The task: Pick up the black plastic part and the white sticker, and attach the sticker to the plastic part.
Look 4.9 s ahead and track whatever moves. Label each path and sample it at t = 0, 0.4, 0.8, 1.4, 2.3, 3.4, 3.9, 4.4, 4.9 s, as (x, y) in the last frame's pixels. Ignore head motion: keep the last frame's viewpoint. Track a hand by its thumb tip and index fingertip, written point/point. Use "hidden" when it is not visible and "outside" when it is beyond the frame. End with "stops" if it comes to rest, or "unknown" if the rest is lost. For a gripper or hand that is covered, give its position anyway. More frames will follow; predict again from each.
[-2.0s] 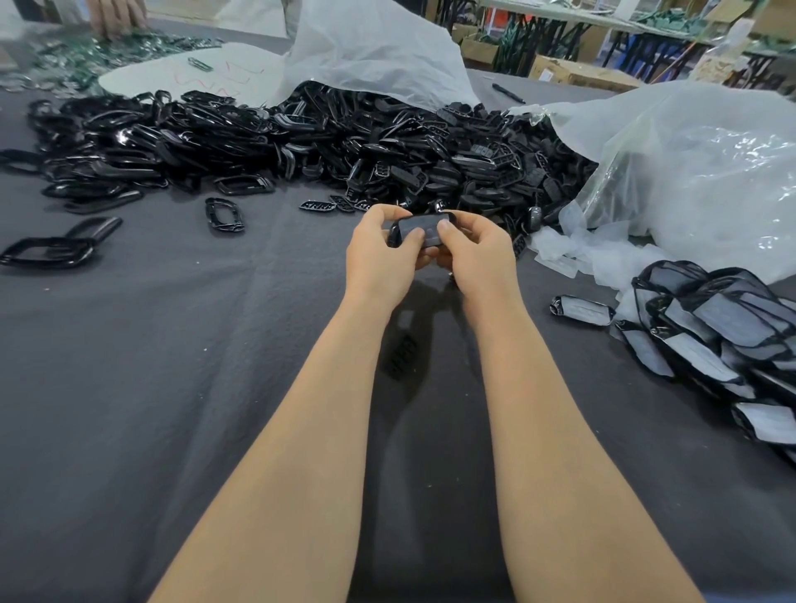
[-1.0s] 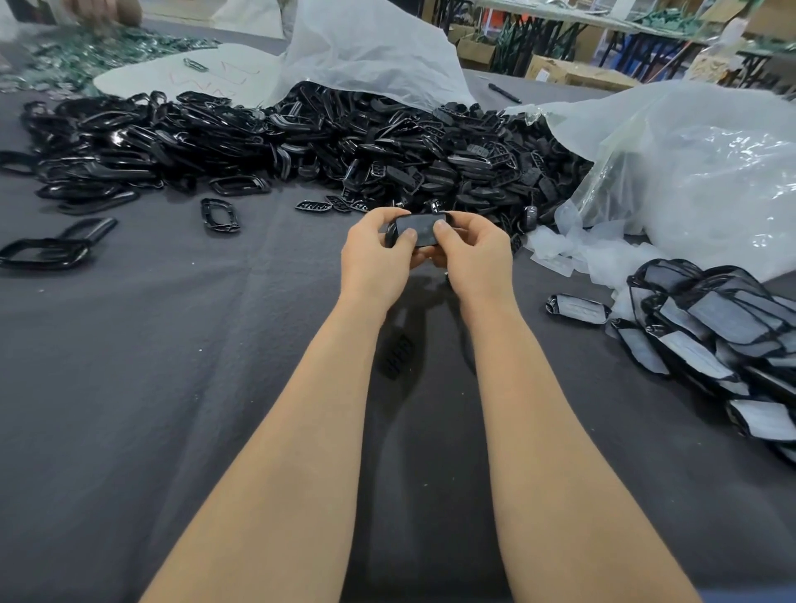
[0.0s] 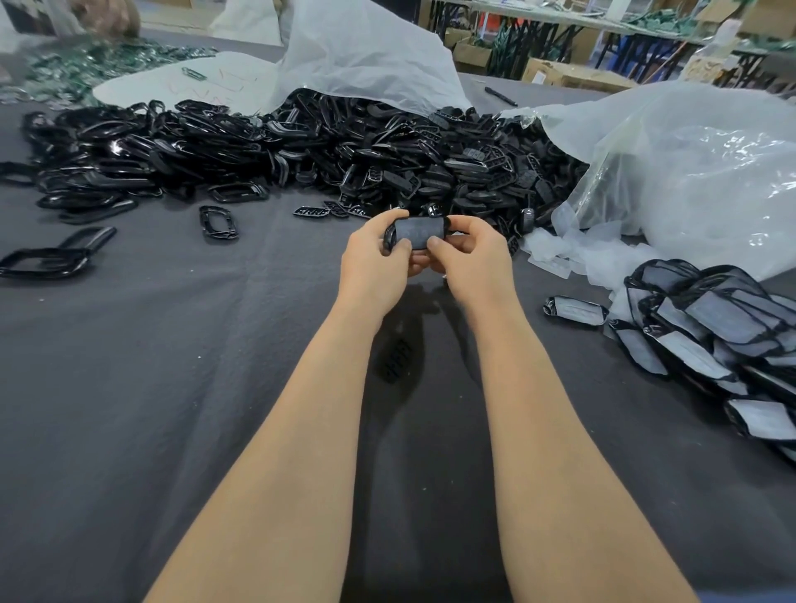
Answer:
black plastic part with sticker: (415, 233) (428, 232) (610, 225) (741, 292) hidden hidden hidden hidden hidden
black plastic oval frame: (218, 223) (218, 223) (218, 223) (213, 219) (207, 213) (406, 235) (400, 231) (402, 223) (405, 221)
black plastic insert: hidden hidden (463, 281) (463, 281) (463, 281) (449, 264) (436, 233) (460, 211) (424, 220)
left hand: (399, 243)/(405, 212) (407, 242)/(409, 218) (590, 217)/(586, 206) (714, 278)/(683, 254) (172, 204)/(166, 206) (391, 244)/(396, 222) (377, 232)/(370, 208) (372, 227)/(375, 209) (369, 225)/(380, 204)
right hand: (429, 243)/(434, 224) (452, 235)/(446, 225) (636, 233)/(638, 222) (791, 296)/outside (206, 243)/(212, 224) (448, 274)/(455, 270) (440, 232)/(447, 220) (472, 214)/(480, 214) (433, 232)/(435, 212)

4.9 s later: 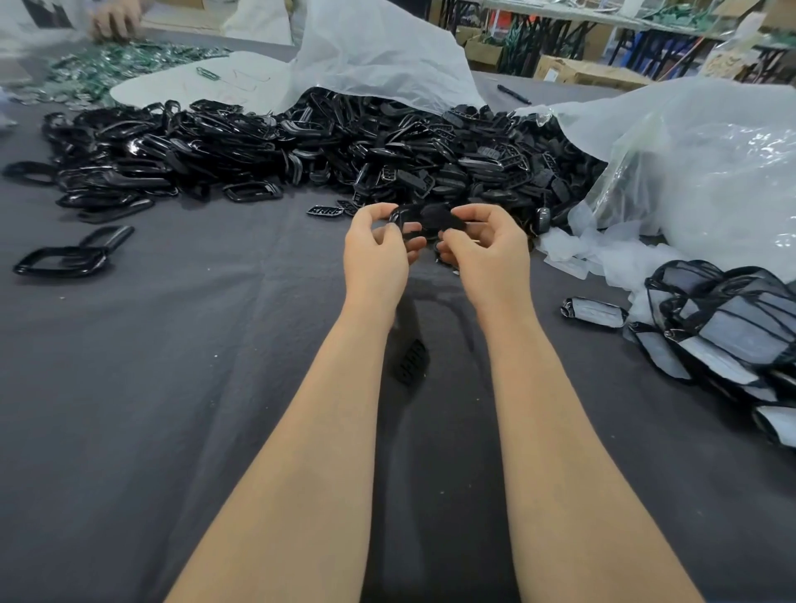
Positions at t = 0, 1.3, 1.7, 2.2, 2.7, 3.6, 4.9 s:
black plastic oval frame: (420, 221) (434, 236) (412, 218) (386, 206) (401, 213) (404, 206) (418, 216)
black plastic insert: (442, 220) (435, 236) (415, 218) (389, 204) (403, 212) (406, 205) hidden
white translucent sticker: hidden hidden hidden (464, 257) (476, 248) (466, 232) (435, 216)
left hand: (385, 225)/(396, 204) (419, 229)/(417, 221) (395, 216)/(390, 209) (365, 214)/(362, 212) (381, 217)/(376, 215) (386, 210)/(378, 206) (402, 215)/(401, 205)
right hand: (450, 232)/(452, 212) (451, 230)/(452, 232) (497, 224)/(485, 220) (457, 255)/(455, 234) (501, 233)/(485, 234) (486, 225)/(477, 223) (455, 212)/(458, 208)

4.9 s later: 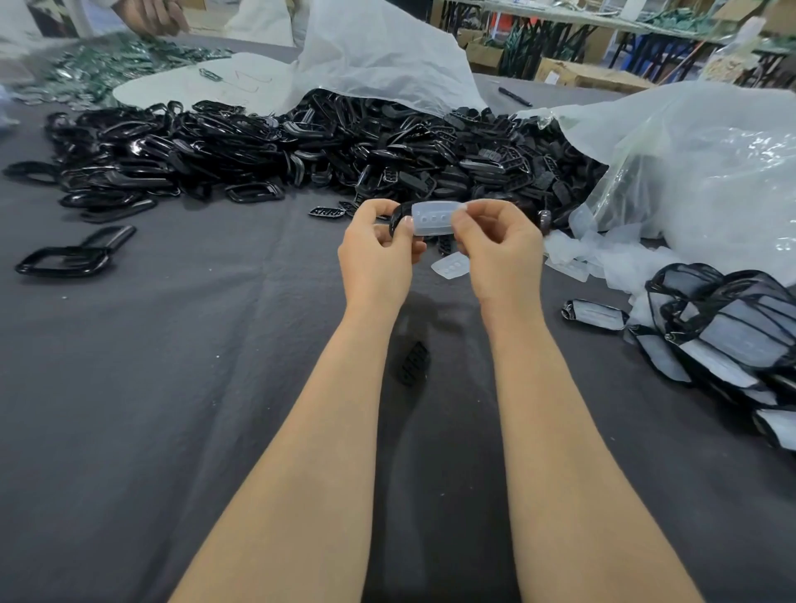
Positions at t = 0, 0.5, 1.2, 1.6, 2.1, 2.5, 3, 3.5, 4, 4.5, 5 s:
black plastic oval frame: (419, 218) (443, 221) (445, 224) (444, 229) (441, 226) (425, 217) (426, 220) (443, 221) (447, 227) (441, 230) (440, 228)
white translucent sticker: (437, 218) (446, 224) (448, 224) (445, 230) (444, 226) (482, 200) (434, 220) (445, 223) (448, 227) (442, 230) (442, 228)
left hand: (403, 217)/(402, 206) (422, 221)/(426, 208) (426, 225)/(427, 210) (425, 229)/(426, 215) (422, 231)/(425, 223) (405, 221)/(405, 213) (412, 224)/(413, 211) (424, 224)/(427, 215) (426, 225)/(432, 217) (429, 231)/(427, 218) (435, 234)/(426, 218)
right hand: (456, 214)/(459, 210) (462, 220)/(475, 216) (463, 220)/(463, 218) (463, 224)/(455, 232) (454, 225)/(463, 216) (501, 211)/(510, 207) (456, 216)/(453, 215) (465, 215)/(466, 217) (466, 224)/(466, 221) (463, 225)/(467, 222) (457, 236)/(468, 221)

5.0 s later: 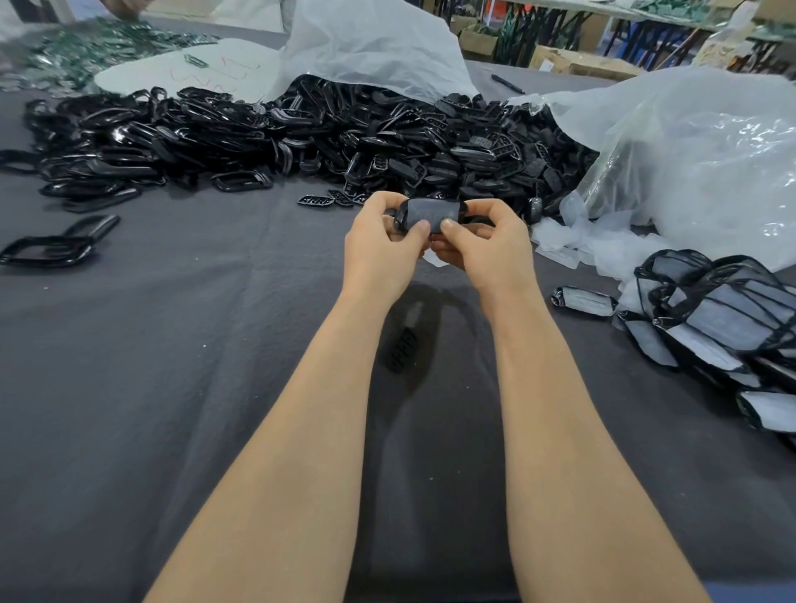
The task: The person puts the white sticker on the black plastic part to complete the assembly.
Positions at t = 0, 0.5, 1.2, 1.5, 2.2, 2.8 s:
black plastic oval frame: (430, 215) (433, 219) (426, 226) (429, 229) (436, 231) (428, 226)
white translucent sticker: (432, 215) (433, 219) (426, 226) (429, 229) (437, 231) (430, 226)
left hand: (425, 222)/(416, 205) (412, 225)/(411, 203) (406, 221)/(424, 206) (414, 224)/(433, 210) (417, 227)/(421, 216) (412, 233)/(416, 208)
right hand: (447, 224)/(458, 208) (452, 214)/(447, 216) (437, 221)/(430, 221) (445, 221)/(450, 213) (458, 223)/(454, 217) (441, 232)/(447, 214)

